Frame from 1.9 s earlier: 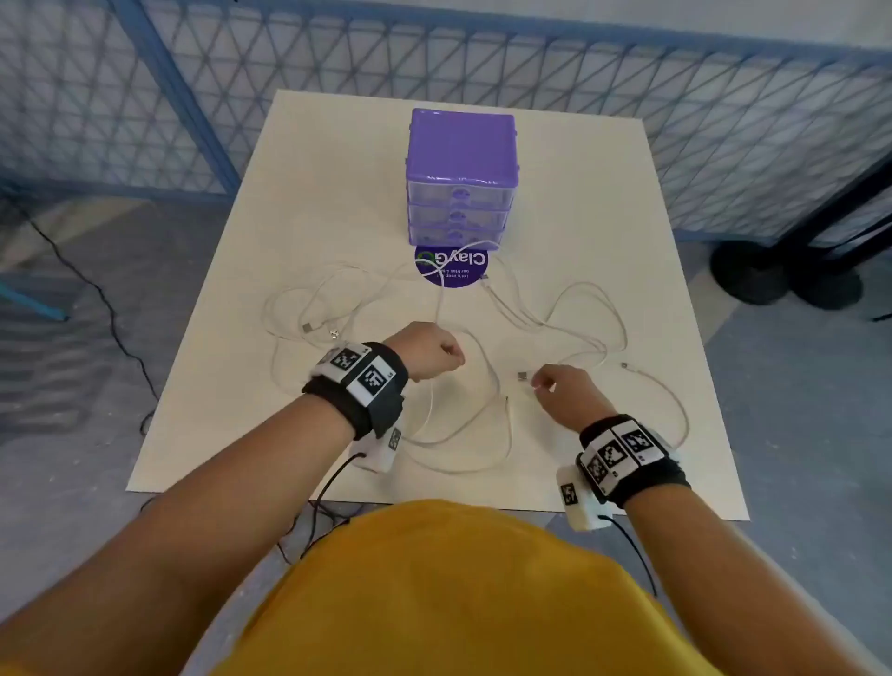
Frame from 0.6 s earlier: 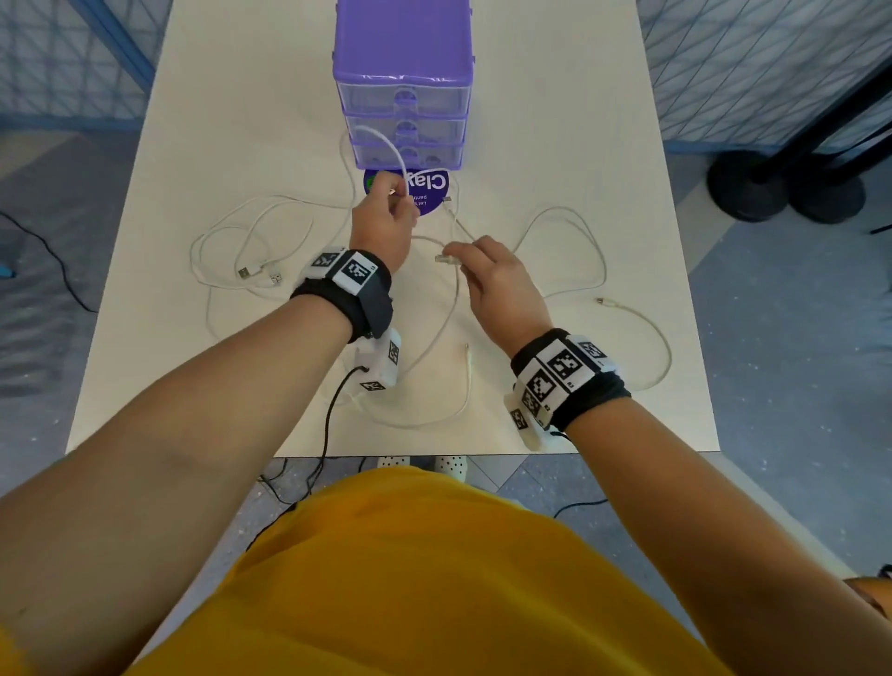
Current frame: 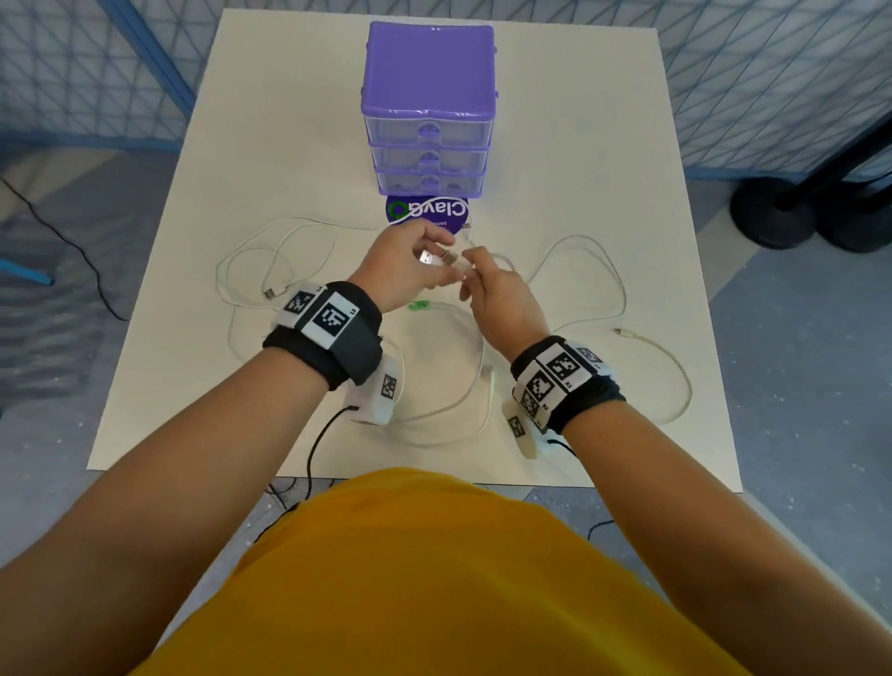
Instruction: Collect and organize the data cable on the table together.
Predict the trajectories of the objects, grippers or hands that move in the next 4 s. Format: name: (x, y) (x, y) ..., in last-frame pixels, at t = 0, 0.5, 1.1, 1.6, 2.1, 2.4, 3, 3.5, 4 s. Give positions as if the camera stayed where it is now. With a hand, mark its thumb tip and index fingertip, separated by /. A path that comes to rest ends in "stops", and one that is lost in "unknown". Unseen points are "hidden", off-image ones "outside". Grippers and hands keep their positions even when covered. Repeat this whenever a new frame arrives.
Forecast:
bunch of white data cables: (449, 268) (423, 274) (418, 269) (398, 270) (384, 289) (376, 284) (363, 265) (391, 280) (405, 283)
left hand: (460, 263)/(455, 244) (397, 219)/(410, 233) (403, 221)/(411, 248) (407, 236)/(418, 258) (286, 290)/(295, 270) (280, 293)/(287, 284) (350, 257)/(341, 248) (278, 305)/(302, 288) (319, 289)/(318, 287)
right hand: (470, 270)/(461, 261) (507, 243)/(491, 227) (451, 260)/(440, 262) (396, 273)/(394, 266) (394, 286)/(390, 303) (384, 283)/(384, 298) (374, 273)/(374, 271) (397, 284)/(398, 292) (402, 286)/(402, 295)

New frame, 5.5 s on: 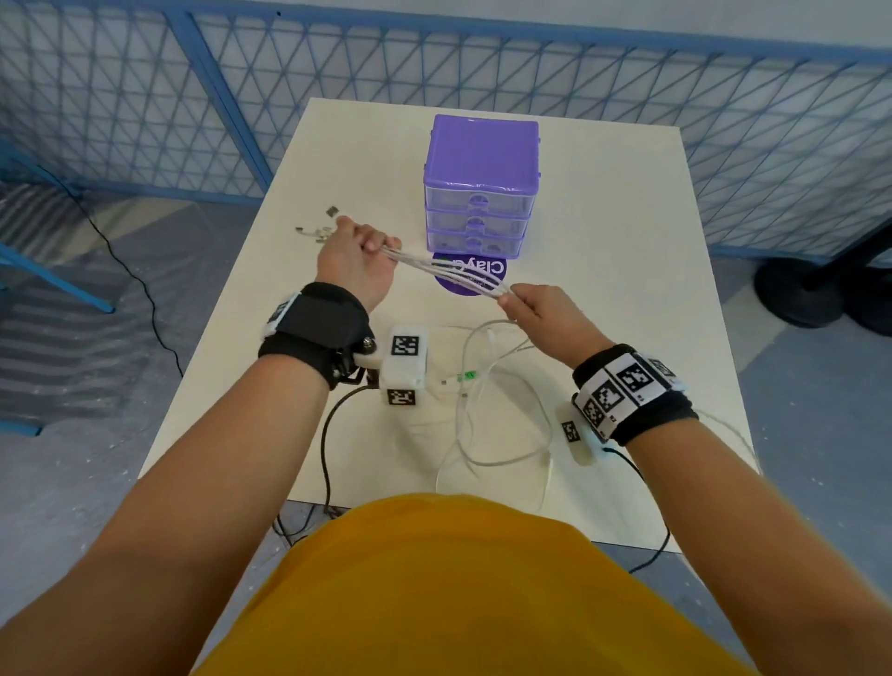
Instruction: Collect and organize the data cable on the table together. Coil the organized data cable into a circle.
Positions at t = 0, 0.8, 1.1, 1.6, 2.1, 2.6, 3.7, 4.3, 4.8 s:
bunch of white data cables: (449, 272) (489, 282) (492, 257) (483, 210) (497, 213) (461, 203) (473, 190) (422, 214) (384, 214)
left hand: (346, 218)/(356, 232) (494, 282)/(472, 291) (455, 232)/(444, 254) (406, 201)/(405, 233) (515, 261)/(510, 231) (474, 216)/(483, 229) (471, 220)/(470, 216) (423, 190)/(433, 217) (364, 178)/(377, 203)
right hand: (503, 294)/(519, 320) (500, 290)/(510, 307) (524, 272)/(529, 280) (565, 255)/(574, 265) (505, 267)/(486, 233) (489, 295)/(480, 257) (513, 246)/(507, 255) (539, 254)/(531, 264) (635, 260)/(616, 262)

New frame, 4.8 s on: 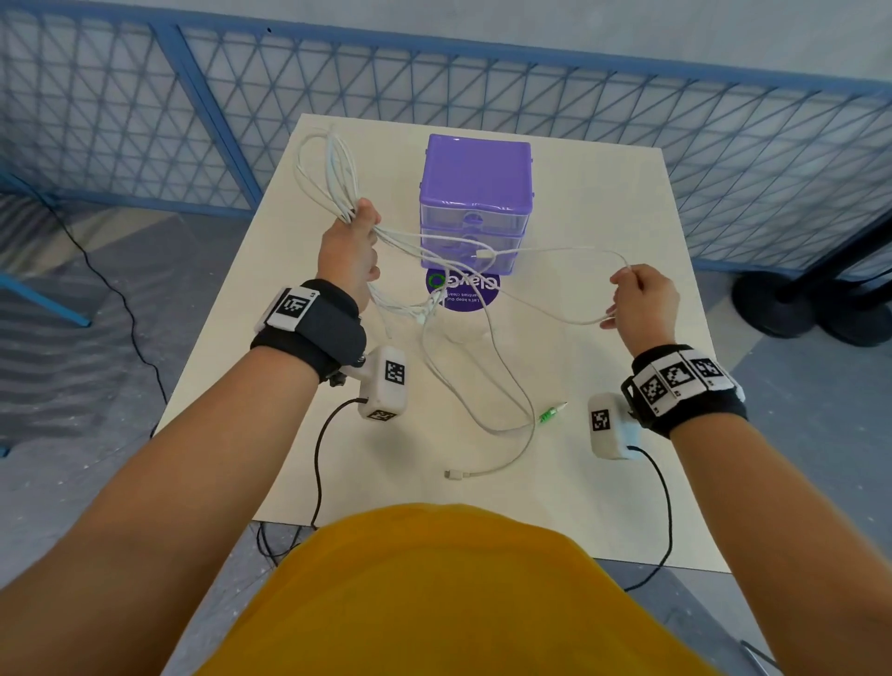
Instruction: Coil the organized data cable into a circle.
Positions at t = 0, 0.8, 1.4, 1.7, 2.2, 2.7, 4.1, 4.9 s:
bunch of white data cables: (383, 234) (494, 212) (481, 229) (474, 242) (477, 235) (465, 260) (476, 236) (479, 257)
left hand: (363, 199)/(377, 224) (504, 243)/(502, 237) (465, 229)/(467, 251) (476, 245)/(469, 255) (430, 255)/(433, 279) (472, 263)/(465, 278) (489, 238)/(486, 229) (483, 267)/(482, 254)
right hand: (629, 279)/(609, 281) (482, 265)/(474, 266) (492, 281)/(505, 183) (490, 249)/(486, 232) (547, 279)/(534, 239) (470, 275)/(470, 248) (488, 228)/(488, 243) (481, 257)/(484, 264)

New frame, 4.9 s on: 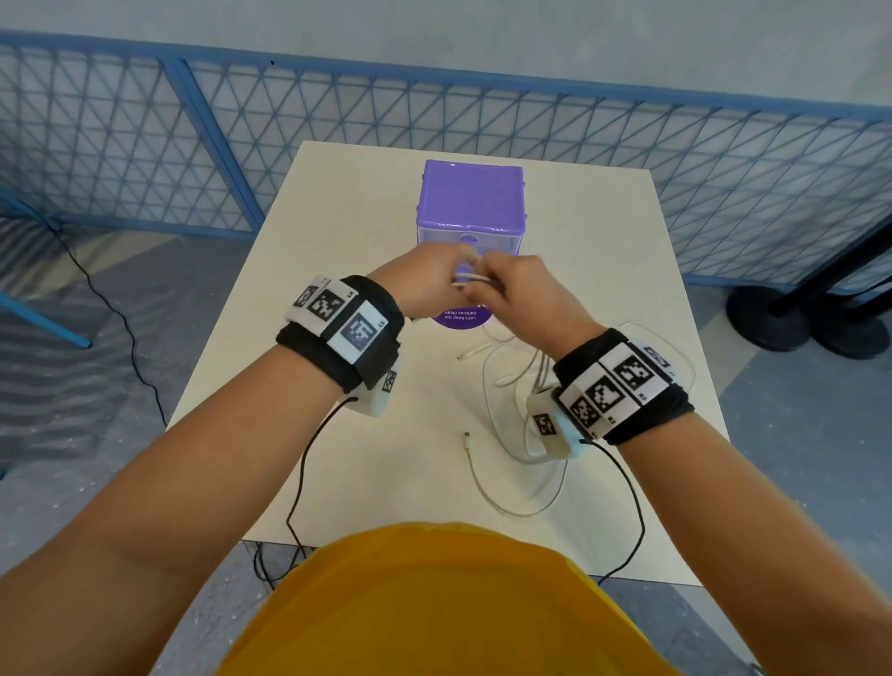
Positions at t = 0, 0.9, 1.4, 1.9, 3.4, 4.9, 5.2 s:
bunch of white data cables: (474, 277) (485, 231) (476, 229) (460, 232) (481, 262) (384, 265) (416, 252)
left hand: (477, 287)/(477, 274) (446, 224)/(460, 256) (470, 233)/(489, 232) (484, 242)/(478, 239) (491, 258)/(494, 294) (383, 222)/(399, 242) (414, 223)/(428, 240)
right hand: (475, 277)/(478, 284) (511, 255)/(510, 277) (471, 250)/(470, 258) (444, 286)/(446, 264) (496, 231)/(492, 242) (525, 377)/(520, 334) (427, 343)/(435, 327)

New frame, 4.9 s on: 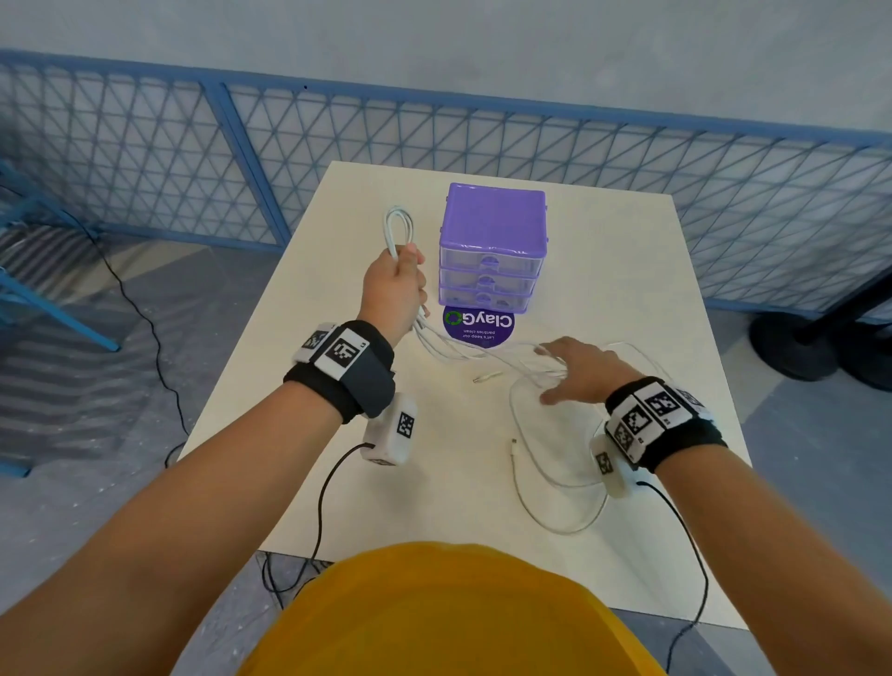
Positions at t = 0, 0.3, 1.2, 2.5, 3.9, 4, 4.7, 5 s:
bunch of white data cables: (408, 286) (441, 275) (475, 288) (481, 278) (476, 267) (466, 267) (445, 297) (430, 291)
left hand: (409, 244)/(424, 264) (440, 246)/(453, 263) (516, 288)/(486, 326) (500, 274)/(509, 307) (493, 255)/(512, 272) (487, 254)/(503, 282) (451, 256)/(458, 285) (440, 269)/(441, 290)
right hand: (543, 400)/(539, 356) (447, 363)/(456, 347) (493, 260)/(479, 265) (505, 241)/(486, 245) (496, 278)/(482, 269) (486, 286)/(471, 267) (449, 347)/(455, 370) (477, 367)/(477, 382)

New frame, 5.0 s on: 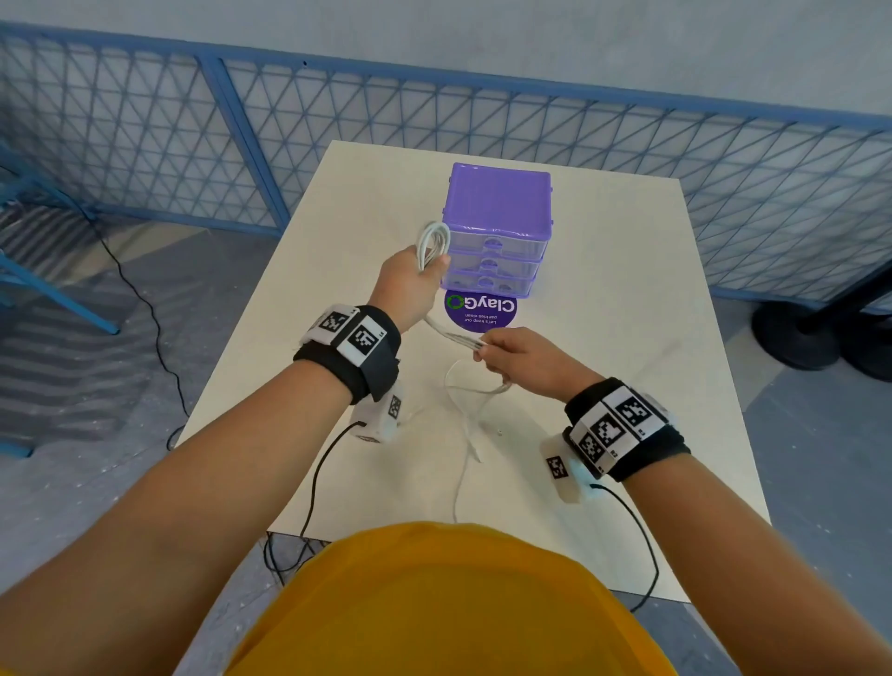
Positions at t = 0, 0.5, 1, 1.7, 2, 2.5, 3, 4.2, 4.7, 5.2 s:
bunch of white data cables: (432, 272) (466, 305) (464, 307) (476, 308) (474, 301) (474, 301) (475, 277) (450, 269) (427, 264) (465, 288)
left hand: (443, 250)/(443, 272) (470, 307)/(468, 329) (476, 265)/(474, 318) (513, 281)/(506, 319) (500, 302)/(504, 317) (497, 297)/(496, 322) (490, 267)/(498, 300) (473, 247)/(487, 269) (439, 238)/(444, 261) (483, 282)/(464, 309)
right hand: (479, 350)/(479, 364) (485, 281)/(466, 282) (482, 265)/(483, 271) (501, 280)/(494, 270) (503, 268)/(491, 267) (506, 270)/(487, 281) (503, 274)/(484, 287) (480, 283)/(475, 289) (479, 329)/(477, 345) (481, 324)/(476, 324)

